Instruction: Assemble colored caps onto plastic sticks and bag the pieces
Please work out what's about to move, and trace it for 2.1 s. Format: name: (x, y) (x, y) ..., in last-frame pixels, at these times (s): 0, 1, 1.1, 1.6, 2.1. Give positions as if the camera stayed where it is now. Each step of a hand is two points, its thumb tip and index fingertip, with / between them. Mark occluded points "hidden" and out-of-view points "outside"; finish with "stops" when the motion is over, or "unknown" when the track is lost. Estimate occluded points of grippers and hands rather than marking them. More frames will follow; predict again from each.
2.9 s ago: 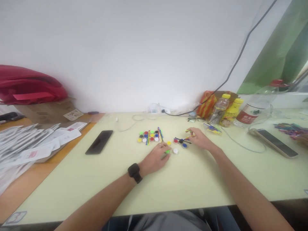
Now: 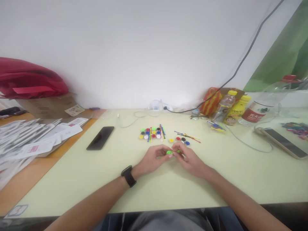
light green plastic stick: (176, 151) (172, 158) (173, 158) (171, 152) hidden
left hand: (173, 157)/(174, 154) (170, 154)/(170, 150) stops
right hand: (175, 153)/(174, 153) (180, 149)/(176, 141) (179, 150)/(177, 138) (180, 147)/(177, 140) (179, 149)/(182, 155)

